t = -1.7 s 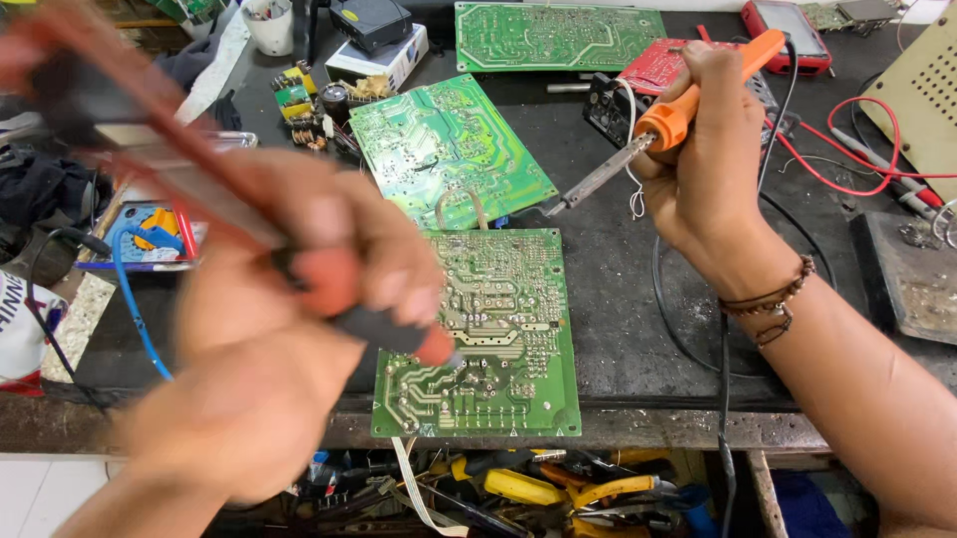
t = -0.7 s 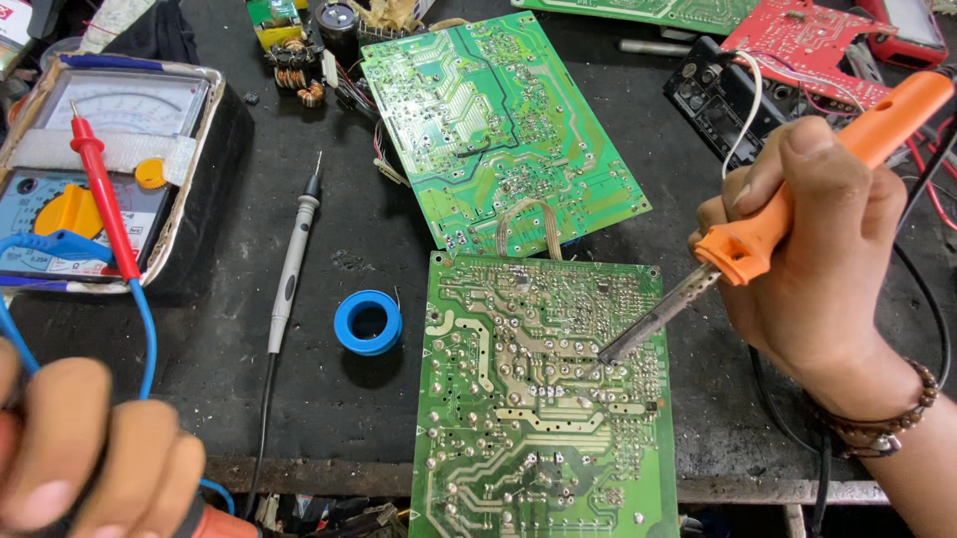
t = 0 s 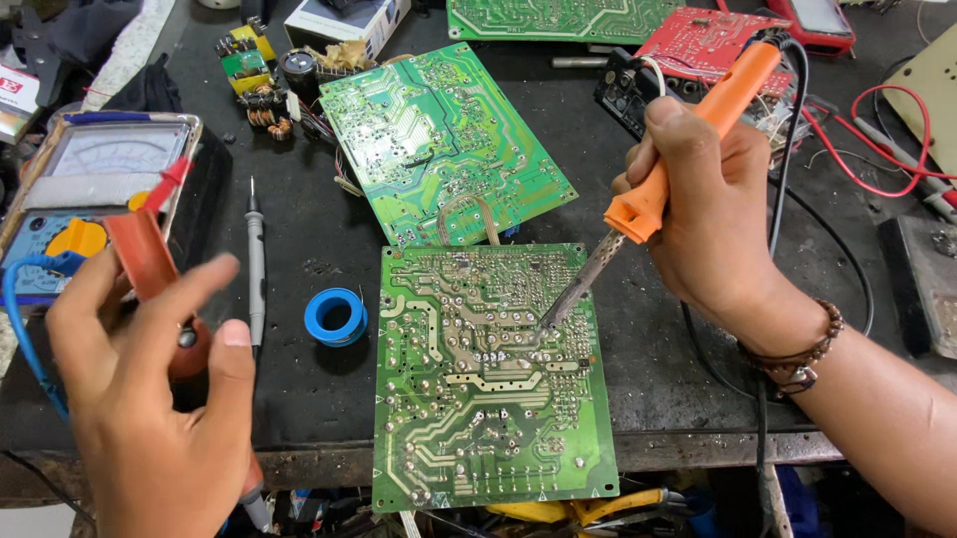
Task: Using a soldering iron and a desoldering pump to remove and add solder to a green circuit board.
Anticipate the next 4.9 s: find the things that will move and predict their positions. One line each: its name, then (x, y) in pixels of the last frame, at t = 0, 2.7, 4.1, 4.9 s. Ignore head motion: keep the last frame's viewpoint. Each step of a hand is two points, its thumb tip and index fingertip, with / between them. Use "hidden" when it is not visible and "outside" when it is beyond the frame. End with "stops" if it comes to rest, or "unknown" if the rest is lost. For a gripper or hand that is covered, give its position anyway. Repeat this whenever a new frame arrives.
orange soldering iron: (643, 206) hidden outside (814, 392)
red and black desoldering pump: (187, 351) (160, 459) outside (259, 288)
blue solder wire spool: (335, 317) (18, 441) outside (221, 238)
left hand: (213, 332)/(186, 264) (167, 508)/(32, 530) outside (262, 341)/(199, 309)

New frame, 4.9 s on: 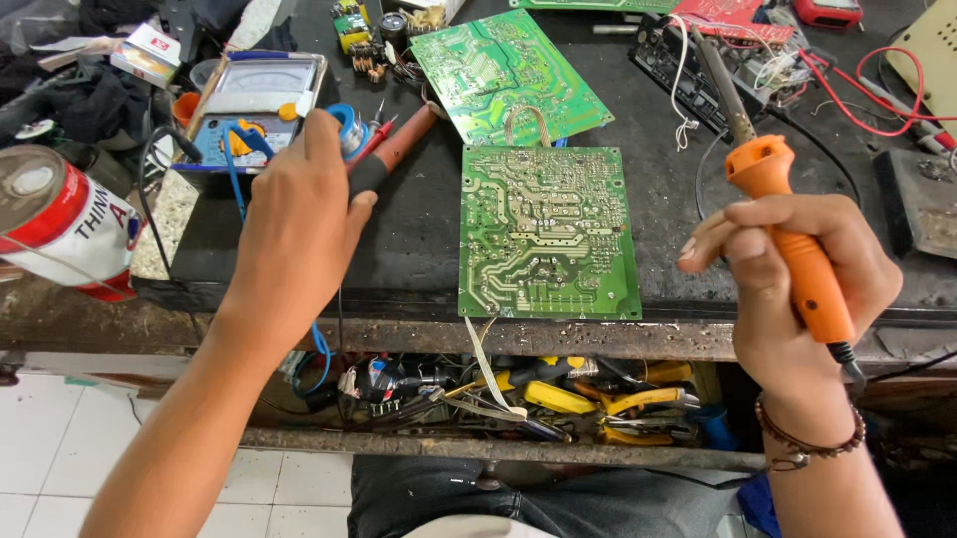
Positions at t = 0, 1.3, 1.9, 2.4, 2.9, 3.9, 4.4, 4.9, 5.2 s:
orange soldering iron: (764, 176) (690, 134) (731, 44) (699, 109) (684, 130) (669, 137) (673, 135) (663, 134) (679, 134)
red and black desoldering pump: (369, 172) (346, 179) stops
blue solder wire spool: (347, 131) (499, 236) (504, 211) (488, 235) (496, 226) stops
left hand: (371, 209)/(341, 167) (527, 250)/(502, 266) (541, 221)/(504, 228) (521, 247)/(491, 247) (527, 231)/(487, 238) stops
right hand: (751, 232)/(750, 229) (665, 227)/(680, 234) outside/(737, 36) (710, 43)/(692, 106) (690, 69)/(683, 122) (672, 77)/(669, 115) (686, 82)/(682, 129) (672, 80)/(666, 116) (690, 80)/(697, 129)

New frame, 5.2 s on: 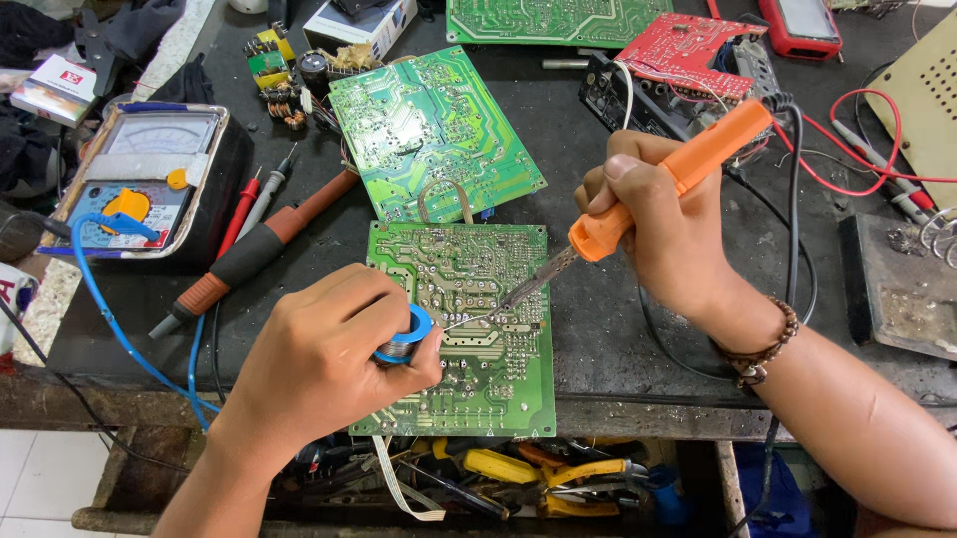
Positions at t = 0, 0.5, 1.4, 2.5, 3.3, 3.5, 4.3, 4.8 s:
orange soldering iron: (603, 230) (598, 225) (601, 233) (588, 190) (589, 211) (587, 209) (571, 201) (555, 193)
blue solder wire spool: (404, 332) (407, 334) (390, 326) (317, 306) (332, 308) (332, 308) (341, 309) (344, 310)
left hand: (436, 332)/(387, 347) (433, 329)/(384, 351) (426, 329)/(382, 344) (330, 301)/(321, 348) (348, 305)/(335, 346) (349, 305)/(336, 346) (358, 311)/(343, 345) (362, 312)/(346, 345)
right hand: (614, 171)/(623, 225) (609, 169)/(615, 214) (617, 172)/(617, 228) (599, 102)/(605, 176) (607, 122)/(598, 199) (606, 121)/(597, 199) (574, 142)/(581, 194) (547, 134)/(560, 188)

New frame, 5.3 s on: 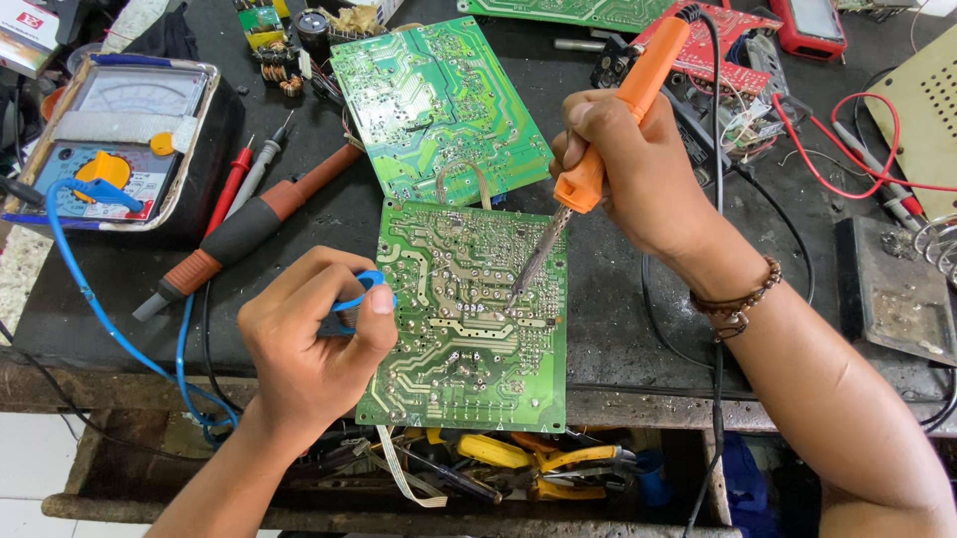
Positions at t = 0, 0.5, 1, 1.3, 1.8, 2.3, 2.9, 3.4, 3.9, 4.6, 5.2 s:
orange soldering iron: (583, 181) (598, 194) (604, 196) (604, 198) (606, 199) stops
red and black desoldering pump: (242, 232) (242, 232) (242, 232) (242, 232) (242, 232) (242, 232) (258, 195) (45, 99) (142, 140) hidden hidden
blue solder wire spool: (359, 293) (359, 293) (360, 293) (358, 292) (283, 275) (318, 272) stops
left hand: (384, 295)/(359, 328) (383, 293)/(356, 327) (382, 292)/(356, 325) (382, 290)/(355, 327) (330, 269)/(271, 232) (300, 248)/(300, 209) (273, 199)/(246, 205) outside/(49, 32) (55, 37)/(126, 27) (425, 426)/(372, 351) (476, 434)/(412, 400)
right hand: (579, 119)/(591, 176) (603, 136)/(614, 178) (611, 139)/(622, 183) (614, 139)/(618, 191) (615, 138)/(621, 191) (619, 140)/(627, 188) (620, 136)/(634, 175) (622, 140)/(642, 180) (619, 139)/(636, 179) (621, 141)/(624, 191) (626, 141)/(642, 183)

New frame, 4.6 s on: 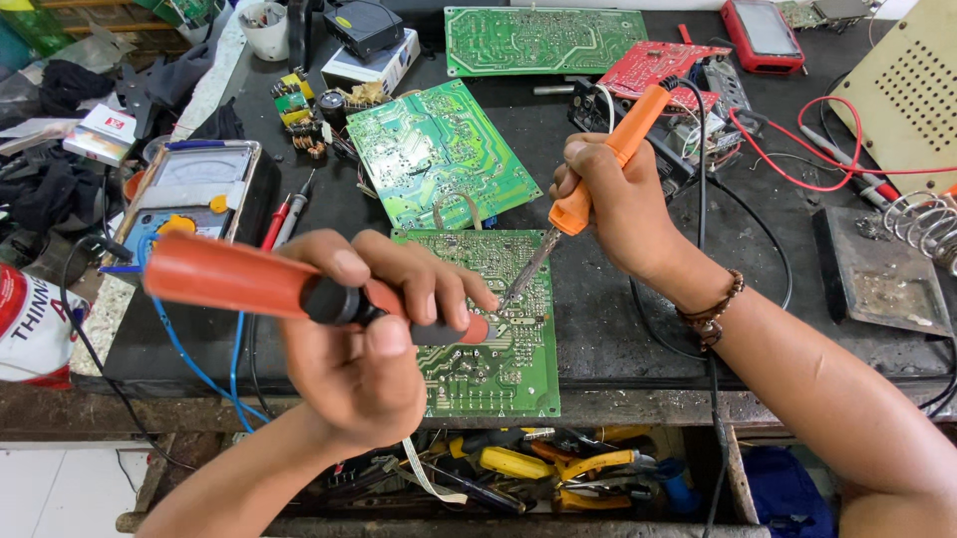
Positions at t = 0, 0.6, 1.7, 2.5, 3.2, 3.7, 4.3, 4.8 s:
orange soldering iron: (573, 209) (576, 207) (576, 205) (648, 138) (593, 194) (583, 185) (560, 183) (562, 197)
red and black desoldering pump: (366, 306) (412, 316) (461, 334) (601, 185) hidden hidden (282, 269) (334, 309)
left hand: (392, 326)/(362, 291) (437, 350)/(393, 331) (465, 362)/(436, 344) (554, 243)/(566, 210) unknown
right hand: (576, 160)/(583, 199) (580, 159)/(596, 191) (577, 158)/(585, 186) (654, 101)/(654, 132) (587, 147)/(598, 183) (584, 139)/(588, 177) (562, 121)/(570, 184) (569, 131)/(566, 193)

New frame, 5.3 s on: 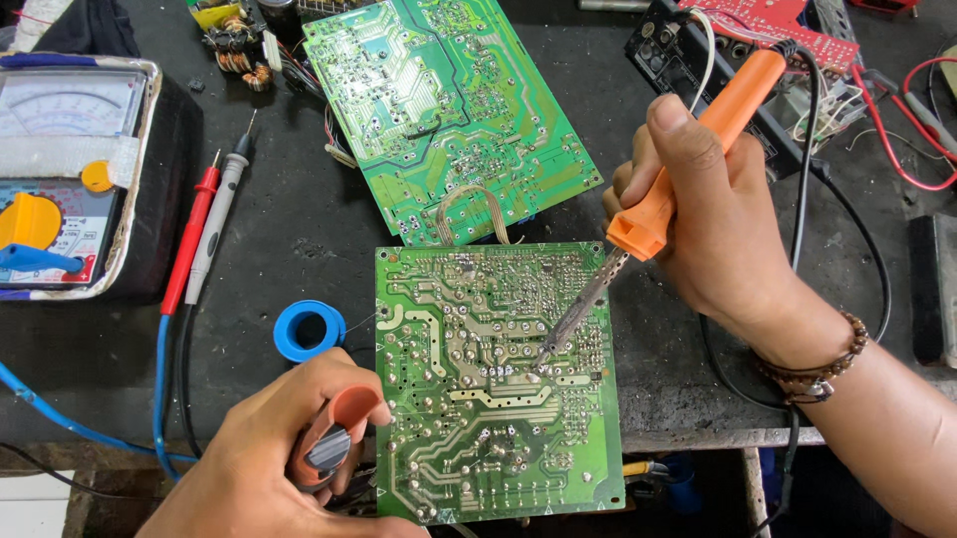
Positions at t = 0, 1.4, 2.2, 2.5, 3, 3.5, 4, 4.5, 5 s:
orange soldering iron: (644, 224) (602, 203) (613, 211) (618, 214) (632, 210) (630, 217) (629, 217) (629, 221) (771, 86)
red and black desoldering pump: (329, 441) (338, 441) (322, 430) (323, 431) (199, 431) outside outside outside (716, 420)
left hand: (421, 532)/(379, 436) (428, 525)/(417, 426) (424, 536)/(398, 429) (411, 525)/(399, 417) (127, 504)/(166, 354) outside outside outside (750, 517)/(769, 484)
right hand: (665, 111)/(654, 211) (588, 101)/(583, 198) (609, 93)/(596, 202) (613, 97)/(600, 206) (629, 106)/(617, 202) (633, 110)/(613, 201) (632, 111)/(614, 204) (632, 110)/(615, 202) outside/(776, 74)

